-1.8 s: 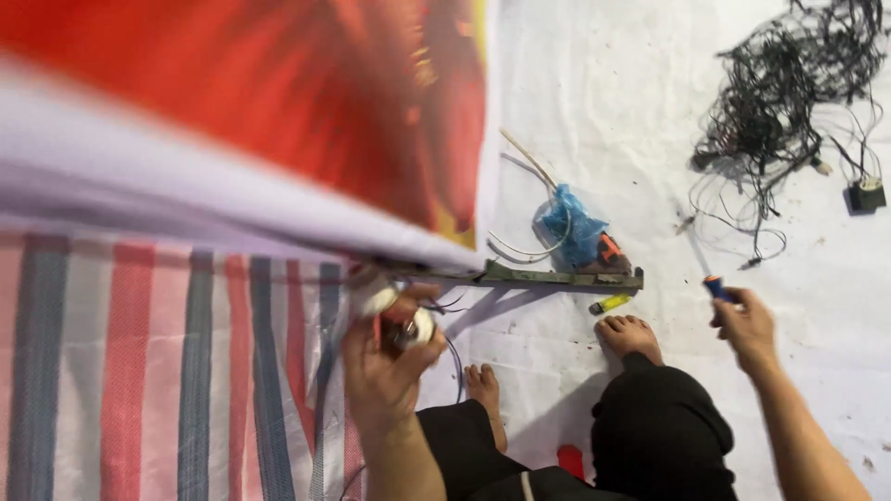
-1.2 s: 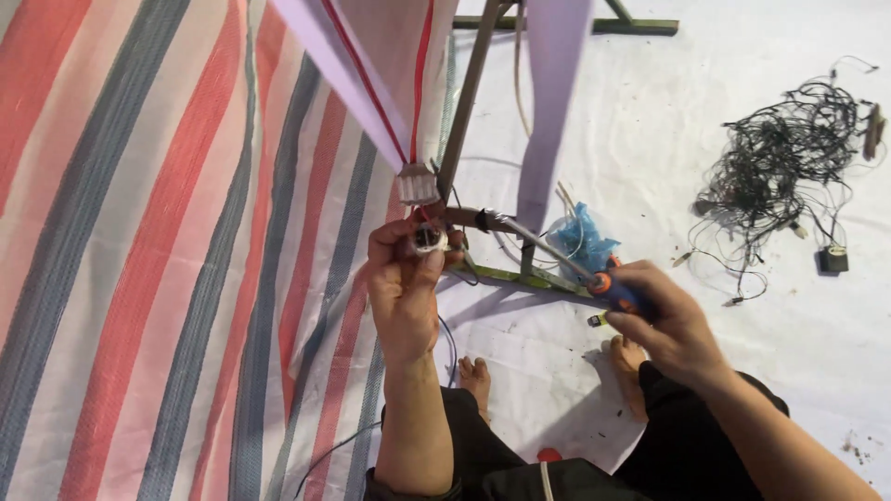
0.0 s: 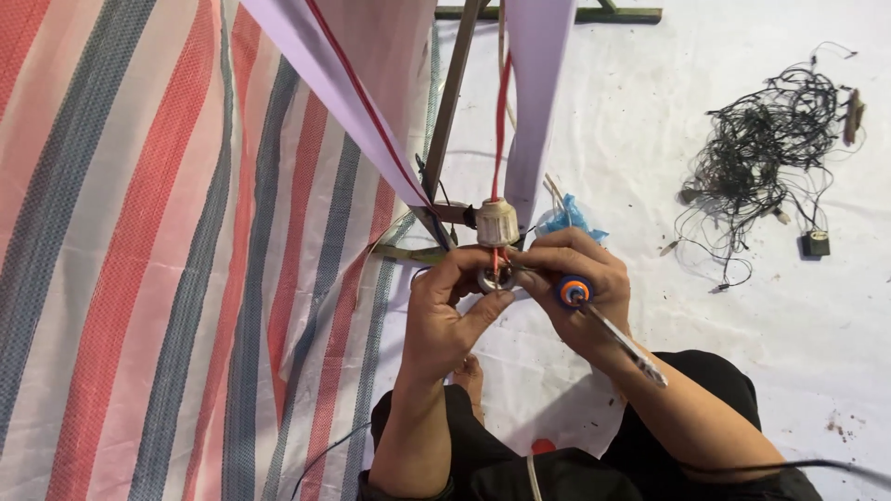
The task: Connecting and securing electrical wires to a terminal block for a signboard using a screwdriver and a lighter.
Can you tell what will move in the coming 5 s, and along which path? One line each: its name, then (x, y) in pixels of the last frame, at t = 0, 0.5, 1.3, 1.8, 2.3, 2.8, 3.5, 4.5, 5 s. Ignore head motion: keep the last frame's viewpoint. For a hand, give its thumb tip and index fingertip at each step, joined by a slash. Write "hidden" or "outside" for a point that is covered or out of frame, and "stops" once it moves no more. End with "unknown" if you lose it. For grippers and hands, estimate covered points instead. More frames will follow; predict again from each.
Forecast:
blue and orange screwdriver: (585, 302) (623, 248) (603, 272) (594, 270) (587, 289) (587, 289) (587, 295) (570, 268) (557, 255)
beige ribbed socket cap: (497, 224) (495, 237) (491, 235) (490, 233) (491, 228) (497, 241) (495, 250) (489, 255) (492, 247)
red electrical cord: (501, 125) (492, 134) (480, 134) (477, 133) (476, 137) (468, 129) (464, 132) (450, 133) (444, 124)
left hand: (513, 297)/(499, 265) (516, 307)/(503, 284) (519, 296)/(514, 275) (516, 295)/(509, 271) (519, 297)/(503, 257) (523, 293)/(517, 264) (511, 287)/(512, 272) (502, 286)/(501, 282) (503, 278)/(502, 275)
right hand: (516, 271)/(514, 258) (545, 250)/(545, 268) (529, 271)/(528, 274) (529, 265)/(532, 267) (528, 270)/(528, 266) (531, 269)/(532, 270) (528, 272)/(527, 273) (522, 278)/(525, 283) (516, 275)/(520, 278)

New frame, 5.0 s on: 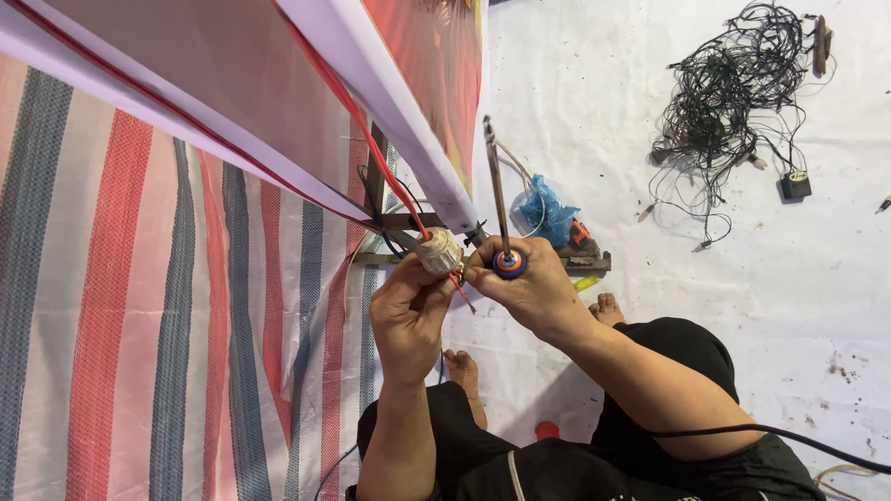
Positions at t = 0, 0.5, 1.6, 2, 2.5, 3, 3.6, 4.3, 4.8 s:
blue and orange screwdriver: (507, 250) (511, 299) (524, 257) (520, 280) (513, 295) (527, 250) (534, 291) (544, 290) (540, 304)
red electrical cord: (369, 136) (375, 135) (365, 133) (380, 132) (378, 133) (399, 131) (399, 136) (405, 138) (397, 138)
left hand: (453, 282)/(453, 279) (445, 282)/(447, 264) (452, 282)/(455, 262) (444, 285)/(447, 262) (457, 284)/(457, 276) (459, 280)/(459, 273) (456, 285)/(462, 275) (469, 287)/(467, 283) (461, 285)/(461, 282)
right hand: (469, 277)/(472, 279) (462, 274)/(458, 268) (466, 275)/(470, 277) (461, 280)/(463, 271) (468, 270)/(470, 273) (473, 270)/(480, 279) (474, 277)/(474, 276) (480, 273)/(483, 278) (477, 279)/(482, 283)

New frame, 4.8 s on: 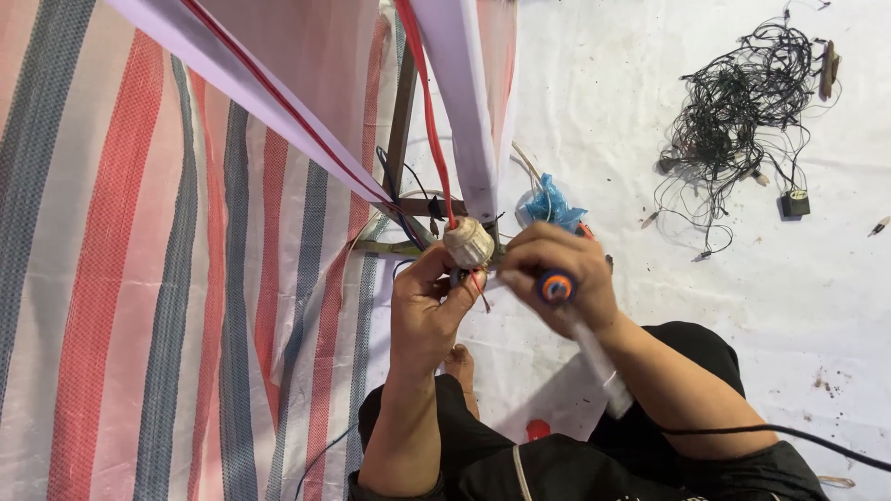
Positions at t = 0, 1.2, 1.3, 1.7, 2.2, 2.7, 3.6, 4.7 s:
blue and orange screwdriver: (562, 298) (507, 272) (506, 283) (484, 244) (542, 223) (559, 247) (608, 251) (540, 260)
white and metal lamp socket core with terminals: (466, 276) (443, 261) (444, 260) (463, 265) (435, 259) (474, 261) (496, 259) (427, 246)
beige ribbed socket cap: (468, 244) (424, 217) (426, 216) (444, 222) (414, 212) (465, 221) (484, 211) (438, 196)
red electrical cord: (430, 122) (397, 99) (397, 99) (431, 103) (387, 99) (452, 116) (449, 118) (428, 116)
left hand: (483, 275)/(482, 272) (467, 279)/(447, 247) (469, 279)/(450, 247) (479, 286)/(465, 257) (454, 272)/(441, 240) (500, 255)/(469, 247) (511, 280)/(490, 248) (441, 249)/(435, 239)
right hand: (501, 269)/(504, 274) (512, 292)/(476, 252) (517, 292)/(476, 245) (516, 279)/(483, 243) (550, 242)/(533, 192) (503, 279)/(504, 260) (540, 250)/(537, 240) (547, 257)/(527, 252)

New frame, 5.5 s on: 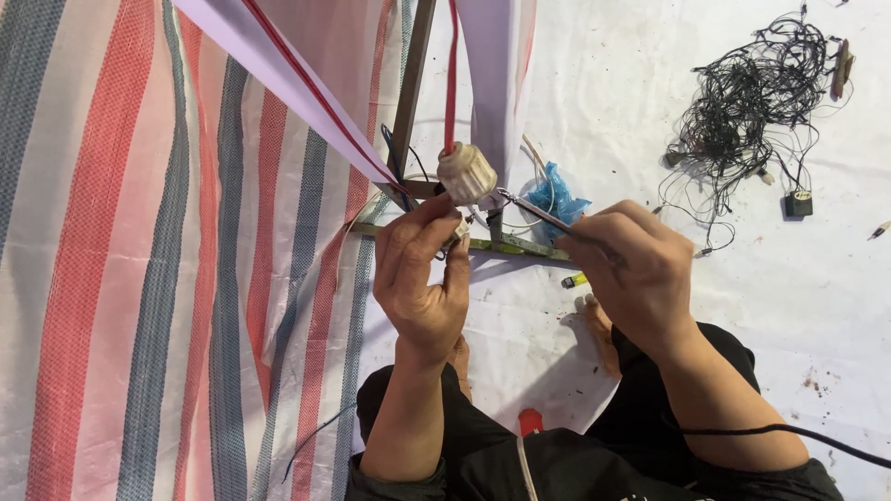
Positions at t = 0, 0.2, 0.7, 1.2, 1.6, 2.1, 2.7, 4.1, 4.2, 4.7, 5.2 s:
blue and orange screwdriver: (574, 232) (548, 252) (543, 256) (566, 252) (579, 252) (592, 245) (587, 251) (612, 243) (611, 249) (585, 260) (582, 247)
white and metal lamp socket core with terminals: (455, 230) (443, 227) (448, 229) (459, 222) (461, 220) (466, 219) (504, 230) (503, 236) (505, 238) (506, 246) (509, 251)
beige ribbed socket cap: (466, 174) (466, 174) (466, 174) (466, 174) (466, 174) (466, 174) (466, 174) (493, 181) (494, 180) (501, 197) (506, 210)
red electrical cord: (451, 77) (451, 77) (451, 77) (451, 77) (451, 77) (451, 77) (451, 77) (478, 91) (476, 91) (479, 99) (480, 104)
left hand: (464, 227)/(463, 218) (451, 228)/(442, 218) (453, 230)/(453, 222) (459, 225)/(470, 221) (461, 221)/(473, 220) (465, 222)/(474, 221) (507, 227)/(518, 231) (511, 244)/(502, 231) (513, 244)/(502, 230) (512, 244)/(500, 233) (511, 252)/(501, 242)
right hand: (562, 231)/(564, 231) (550, 249)/(535, 251) (543, 255)/(525, 248) (551, 245)/(542, 241) (547, 235)/(555, 237) (560, 225)/(569, 238) (521, 235)/(522, 227) (541, 221)/(538, 208) (544, 218)/(538, 214) (516, 253)/(516, 252) (522, 271)/(529, 271)

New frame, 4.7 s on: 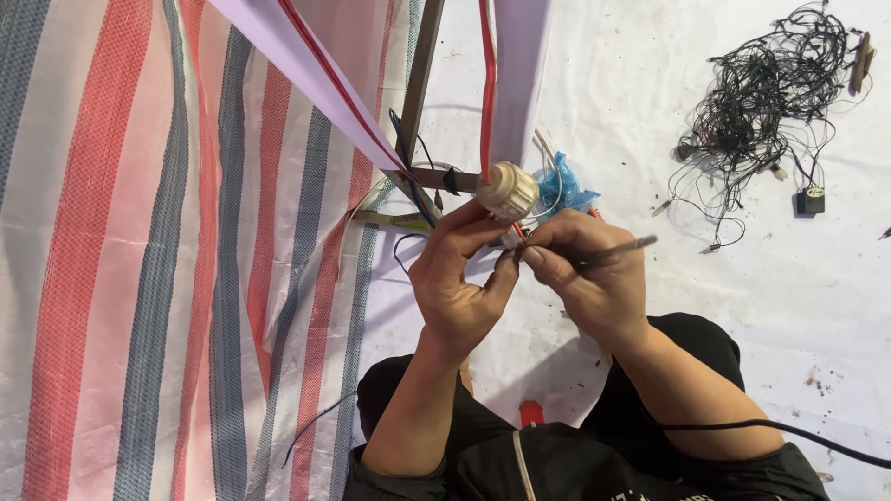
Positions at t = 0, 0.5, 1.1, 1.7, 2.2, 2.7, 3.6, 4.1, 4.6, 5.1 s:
blue and orange screwdriver: (592, 257) (589, 243) (599, 239) (609, 255) (589, 281) (599, 299) (602, 301) (585, 298) (590, 299) (578, 284)
white and metal lamp socket core with terminals: (511, 241) (513, 246) (508, 248) (503, 256) (496, 264) (498, 274) (488, 255) (480, 249) stops
beige ribbed socket cap: (507, 191) (515, 203) (502, 197) (525, 191) (531, 203) (522, 205) (506, 181) (510, 183) (499, 189) (501, 187)
left hand: (516, 239)/(505, 228) (515, 247)/(506, 237) (524, 260)/(501, 241) (519, 272)/(517, 234) (509, 281)/(528, 241) (533, 280)/(520, 245) (506, 285)/(499, 212) (494, 277)/(478, 228) stops
right hand: (520, 248)/(521, 248) (526, 267)/(533, 267) (531, 257)/(537, 259) (535, 252)/(538, 254) (529, 245)/(529, 248) (537, 249)/(535, 255) (520, 261)/(523, 247) (511, 255)/(512, 244) (507, 254)/(509, 247) (507, 245)/(512, 237)

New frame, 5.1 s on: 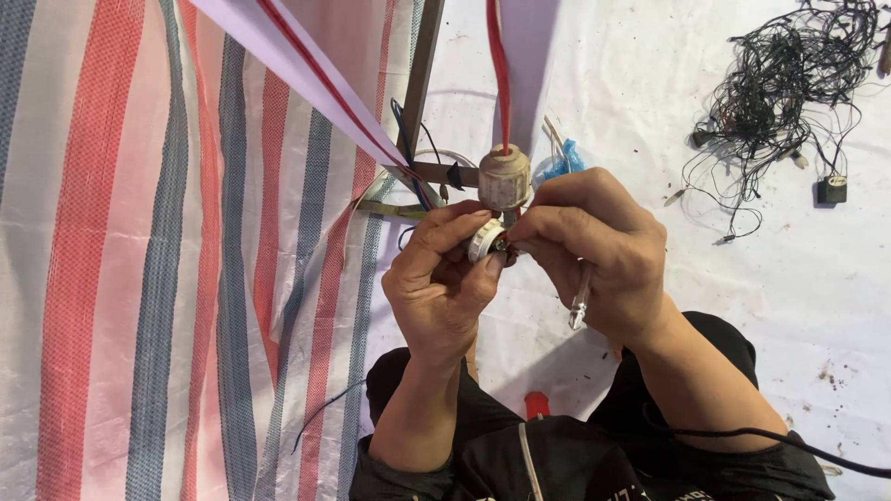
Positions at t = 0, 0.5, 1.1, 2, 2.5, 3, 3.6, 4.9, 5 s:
blue and orange screwdriver: (585, 278) (574, 289) (590, 282) (589, 281) (591, 270) (578, 249) (587, 245) (618, 239) (614, 244)
white and metal lamp socket core with terminals: (487, 241) (484, 232) (488, 233) (490, 231) (493, 237) (492, 220) (495, 226) stops
beige ribbed socket cap: (504, 178) (519, 173) (505, 170) (500, 167) (511, 177) (513, 172) stops
left hand: (498, 265)/(484, 223) (478, 248)/(480, 206) (499, 259)/(478, 213) (500, 260)/(489, 224) (504, 263)/(496, 227) (504, 229)/(504, 218) (514, 252)/(480, 216) (511, 255)/(495, 207) (508, 250)/(490, 210)
right hand: (511, 237)/(516, 229) (506, 236)/(509, 234) (510, 233)/(519, 229) (515, 230)/(519, 227) (514, 246)/(521, 230) (521, 228)/(520, 217) (529, 223)/(531, 209) (520, 234)/(529, 207) (520, 236)/(529, 205)

